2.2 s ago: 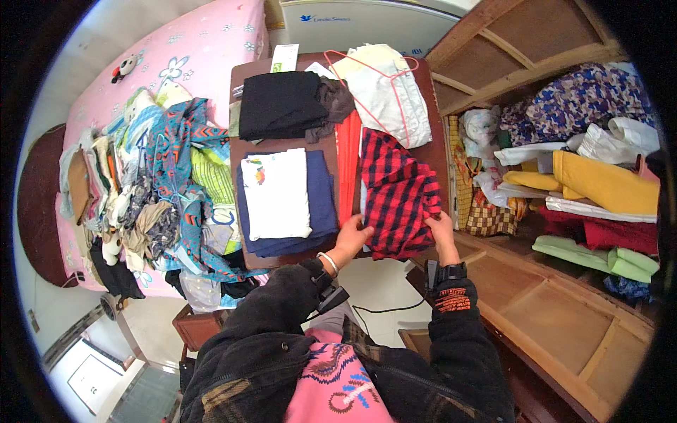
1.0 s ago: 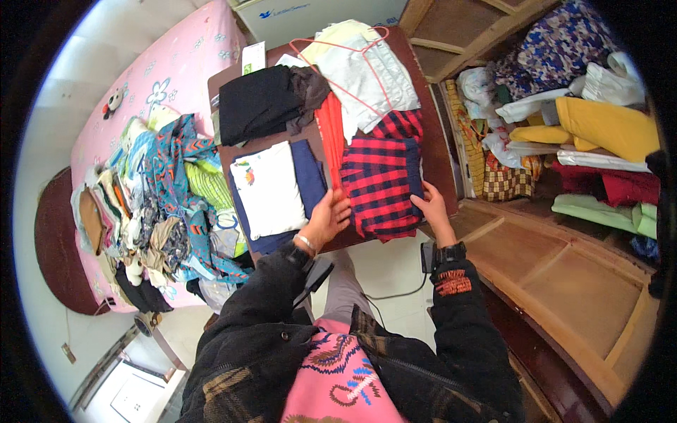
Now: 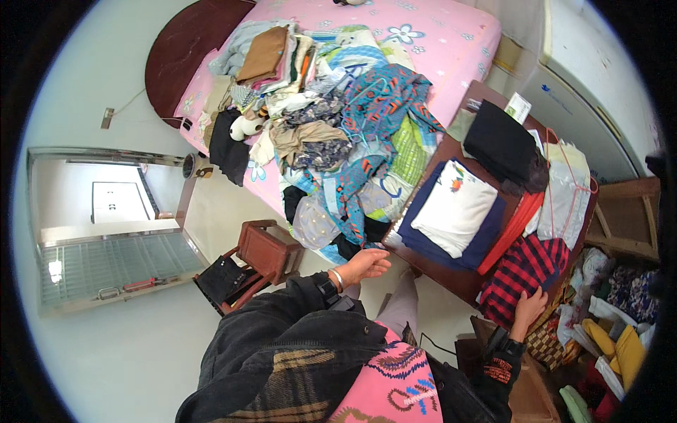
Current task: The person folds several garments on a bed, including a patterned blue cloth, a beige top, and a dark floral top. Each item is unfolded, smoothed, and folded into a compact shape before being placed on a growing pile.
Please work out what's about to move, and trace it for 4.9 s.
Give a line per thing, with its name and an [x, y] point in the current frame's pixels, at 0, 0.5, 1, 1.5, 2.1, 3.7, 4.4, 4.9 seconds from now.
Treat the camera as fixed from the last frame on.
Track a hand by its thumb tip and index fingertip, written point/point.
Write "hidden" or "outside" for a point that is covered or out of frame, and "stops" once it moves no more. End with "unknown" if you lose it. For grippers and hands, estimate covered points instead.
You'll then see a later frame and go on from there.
blue garment with orange geometric pattern: [372, 132] [372, 132] [334, 134] [276, 186] [249, 169] [321, 179] [228, 119] [159, 148]
left hand: [384, 253]/[388, 255] [333, 224]/[341, 227] [273, 194]/[282, 198] [295, 161]/[314, 161] [181, 151]/[180, 140] [222, 172]/[236, 168] [69, 139]/[84, 108] [30, 184]/[34, 170]
right hand: [527, 294]/[542, 288] [368, 219]/[383, 202] [304, 197]/[313, 205] [207, 305]/[226, 297] [314, 275]/[324, 268] [302, 190]/[286, 165] [406, 197]/[401, 188] [288, 239]/[289, 223]

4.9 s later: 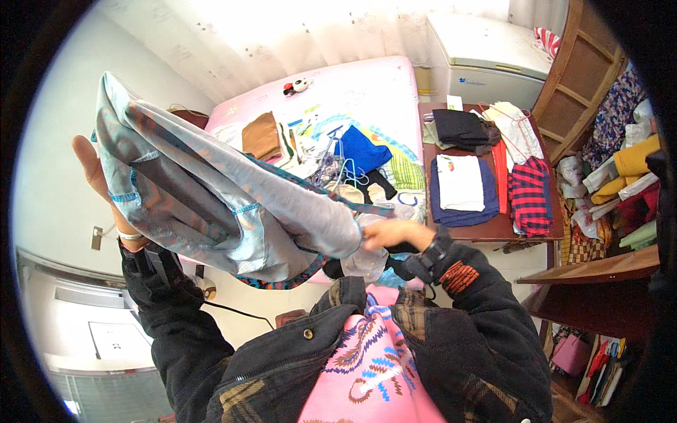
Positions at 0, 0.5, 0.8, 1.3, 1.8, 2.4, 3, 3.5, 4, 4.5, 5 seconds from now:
blue garment with orange geometric pattern: [217, 196] [210, 222] [227, 206] [287, 172] [284, 124] [255, 119] [261, 120] [260, 124] [271, 144] [303, 112] [272, 21]
left hand: [81, 147]/[119, 109] [66, 193]/[98, 153] [75, 200]/[107, 165] [143, 178]/[159, 175] [135, 174]/[142, 169] [91, 159]/[99, 154] [83, 162]/[95, 152] [104, 157]/[116, 157] [155, 156]/[162, 157] [197, 84]/[203, 82] [157, 50]/[162, 44]
right hand: [365, 250]/[357, 243] [369, 168]/[346, 173] [413, 147]/[378, 148] [476, 25]/[458, 30] outside outside outside outside [543, 64]/[537, 52] [497, 38]/[497, 36] outside

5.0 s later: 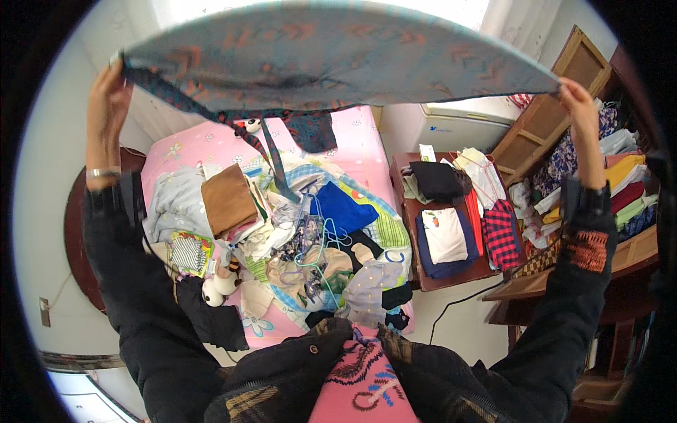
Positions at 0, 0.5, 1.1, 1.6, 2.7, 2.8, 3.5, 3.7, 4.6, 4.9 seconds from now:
blue garment with orange geometric pattern: [328, 63] [340, 223] [331, 262] [343, 254] [335, 243] [334, 243] [324, 250] stops
left hand: [118, 64]/[127, 55] [232, 270]/[231, 263] [250, 318]/[250, 318] [370, 226]/[369, 215] [400, 279]/[402, 275] [399, 279]/[401, 276] [396, 273]/[395, 271] [398, 276]/[398, 274] [398, 279]/[397, 276] [393, 275]/[393, 273]
right hand: [561, 86]/[557, 80] [439, 263]/[440, 261] [423, 318]/[424, 317] [424, 322]/[422, 321] [408, 277]/[407, 274] [408, 277]/[407, 274] [405, 274]/[406, 272] [404, 276]/[405, 274] [407, 275]/[411, 276] [406, 274]/[411, 275]

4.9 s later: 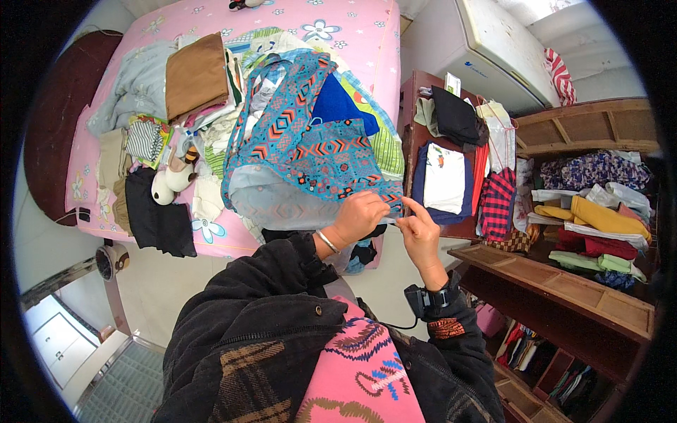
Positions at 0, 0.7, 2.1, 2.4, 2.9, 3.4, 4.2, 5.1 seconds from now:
blue garment with orange geometric pattern: [299, 159] [291, 158] [266, 167] [271, 167] [276, 165] [287, 165] [388, 184] [320, 143]
left hand: [385, 214]/[386, 212] [355, 193]/[359, 192] [291, 217]/[279, 205] [296, 215]/[277, 199] [287, 213]/[279, 200] [212, 206]/[214, 195] [75, 67]/[75, 69] [231, 78]/[229, 74]
right hand: [401, 219]/[407, 222] [418, 215]/[419, 214] [454, 77]/[452, 73] [463, 78]/[461, 71] [485, 78]/[482, 71] [555, 120]/[558, 118] [587, 170]/[584, 161] [416, 161]/[416, 159]

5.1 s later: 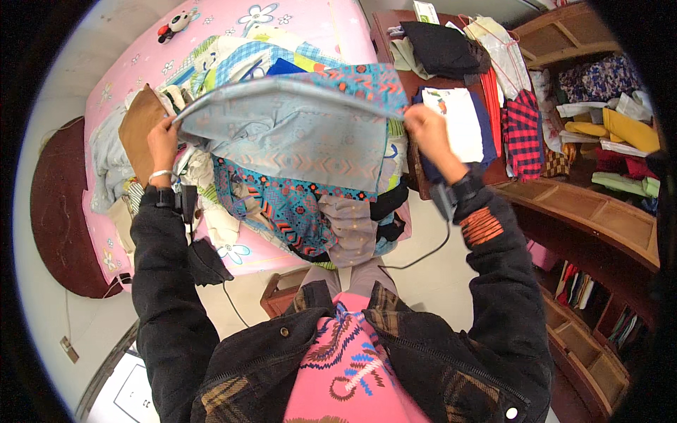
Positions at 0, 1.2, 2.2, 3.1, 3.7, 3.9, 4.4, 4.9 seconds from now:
blue garment with orange geometric pattern: [291, 143] [287, 164] [317, 193] [319, 191] [304, 217] [276, 226] [273, 420] outside
left hand: [177, 120]/[174, 117] [186, 161]/[185, 156] [243, 185]/[244, 181] [306, 223]/[300, 220] [207, 271]/[204, 265] [154, 265]/[153, 258] [58, 340]/[47, 322] unknown
right hand: [410, 119]/[408, 116] [392, 186]/[389, 185] [443, 125]/[441, 121] [449, 119]/[448, 115] [500, 132]/[499, 128] [535, 130]/[536, 125] unknown

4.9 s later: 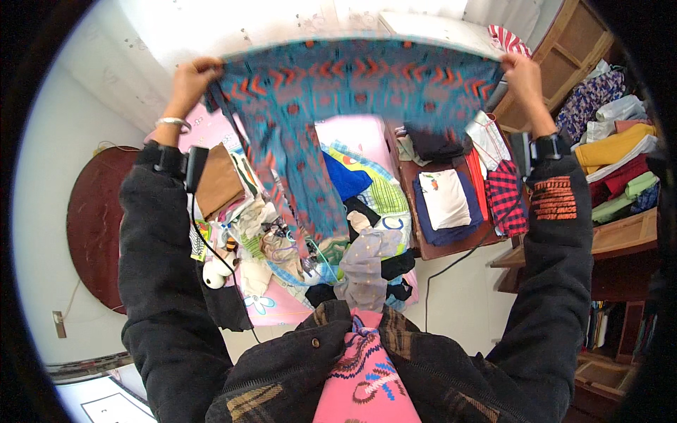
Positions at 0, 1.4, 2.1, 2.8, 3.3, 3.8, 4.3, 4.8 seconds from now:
blue garment with orange geometric pattern: [328, 95] [316, 248] [314, 248] [296, 237] [307, 235] stops
left hand: [217, 71]/[218, 65] [272, 292]/[274, 291] [287, 296]/[287, 295] [291, 290]/[292, 288] [281, 288]/[289, 284] [273, 291]/[273, 285] [271, 284]/[267, 276] [268, 291]/[265, 286]
right hand: [507, 62]/[502, 56] [424, 275]/[421, 275] [401, 224]/[401, 221] [297, 291]/[291, 279] [301, 284]/[298, 275] [299, 284]/[284, 283] stops

